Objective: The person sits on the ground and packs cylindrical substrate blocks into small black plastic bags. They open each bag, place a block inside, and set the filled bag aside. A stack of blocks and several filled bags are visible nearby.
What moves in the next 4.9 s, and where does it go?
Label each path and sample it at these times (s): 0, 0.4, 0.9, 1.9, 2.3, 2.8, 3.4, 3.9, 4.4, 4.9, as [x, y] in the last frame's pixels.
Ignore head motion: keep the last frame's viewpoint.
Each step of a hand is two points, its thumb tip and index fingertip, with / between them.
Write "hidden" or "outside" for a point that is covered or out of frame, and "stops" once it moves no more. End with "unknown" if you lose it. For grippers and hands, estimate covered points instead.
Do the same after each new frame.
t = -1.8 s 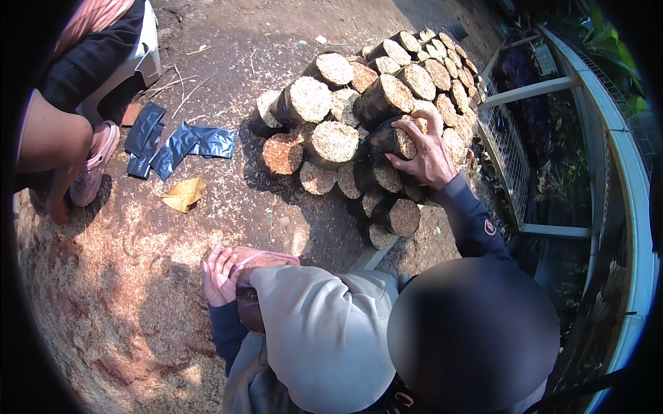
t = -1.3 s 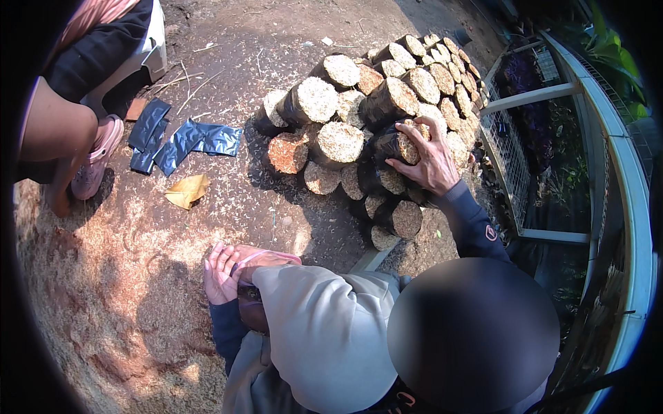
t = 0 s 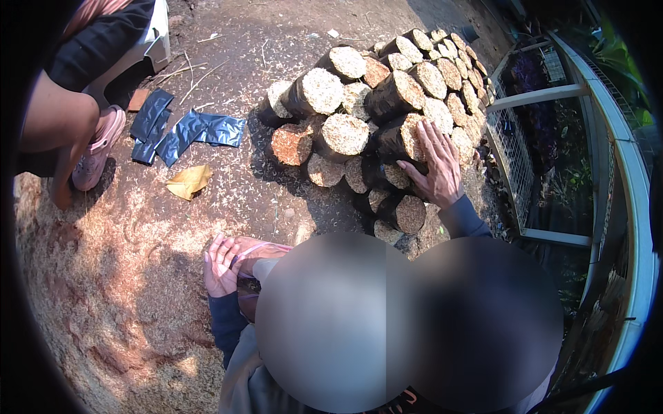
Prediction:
substrate-filled black bag: [402, 138] [401, 138] [402, 138] [332, 141] stops
small black plastic bag: [180, 137] [180, 137] [180, 137] [180, 137] [180, 139] [171, 186] [188, 243] [188, 251] [194, 253] [193, 255]
right hand: [402, 163]/[417, 124] [403, 164]/[420, 126] [404, 163]/[416, 125] [320, 157]/[303, 144] [207, 130]/[193, 123] [188, 188]/[192, 189] [207, 261]/[209, 253] [209, 269]/[213, 258] [198, 252]/[207, 253] [197, 242]/[214, 241]

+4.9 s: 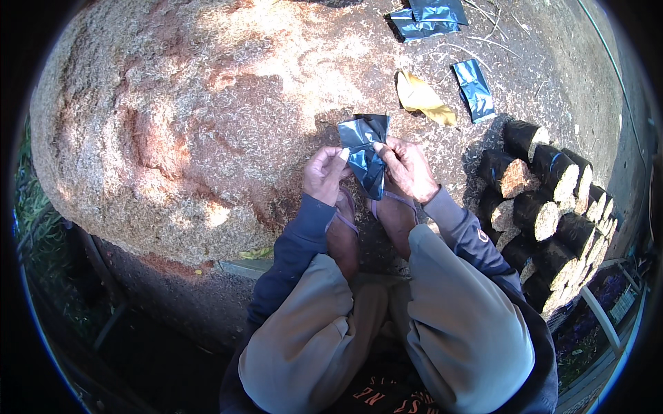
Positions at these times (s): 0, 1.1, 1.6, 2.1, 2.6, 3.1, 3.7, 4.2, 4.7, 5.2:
small black plastic bag: [362, 150] [342, 140] [340, 146] [340, 139] [326, 136] [337, 141] [357, 136] [357, 149] [357, 155] [356, 158]
small black plastic bag: hidden [363, 151] [363, 154] [380, 144] [404, 132] [453, 87] [450, 71] stops
left hand: [344, 154]/[346, 151] [332, 150]/[336, 148] [327, 151]/[331, 150] [315, 146]/[319, 145] [293, 146]/[298, 143] [306, 148]/[308, 147] [366, 180]/[363, 177] [370, 187]/[370, 183] [367, 174]/[358, 159] [341, 163]/[336, 151]
right hand: [376, 146]/[388, 160] [362, 171]/[369, 172] [368, 166]/[374, 167] [389, 153]/[394, 156] [421, 136]/[424, 137] [460, 93]/[462, 98] [383, 126]/[374, 132] [374, 146]/[371, 148] [371, 156]/[371, 157] [374, 150]/[378, 150]

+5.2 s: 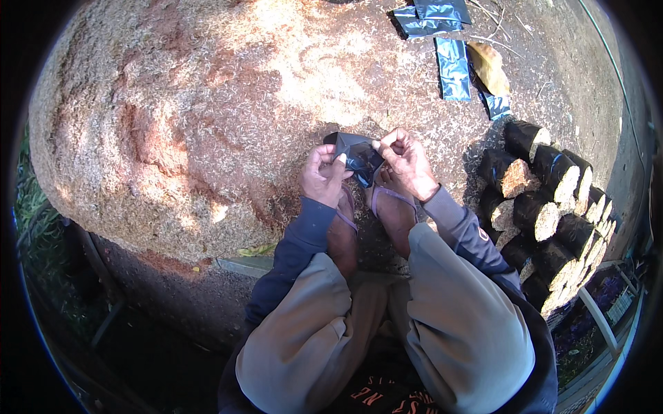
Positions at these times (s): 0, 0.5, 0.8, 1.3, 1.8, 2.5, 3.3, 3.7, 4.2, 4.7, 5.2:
small black plastic bag: [356, 155] [359, 164] [363, 157] [360, 158] [355, 147] [362, 140] [369, 149] [368, 149] [369, 158] stops
left hand: [341, 160]/[336, 148] [349, 162]/[344, 148] [336, 165]/[331, 147] [337, 162]/[333, 145] [349, 167]/[347, 152] [364, 172]/[360, 166] [375, 184]/[375, 176] [378, 182]/[373, 172] [330, 160]/[331, 144] [327, 162]/[334, 149] [332, 165]/[334, 150]
right hand: [375, 147]/[379, 148] [366, 163]/[370, 156] [388, 151]/[395, 144] [381, 145]/[392, 131] [365, 166]/[358, 156] [369, 155]/[362, 137] [381, 157]/[365, 147] [385, 141]/[357, 144] [394, 134]/[359, 141] [400, 137]/[364, 142] [397, 143]/[367, 146]

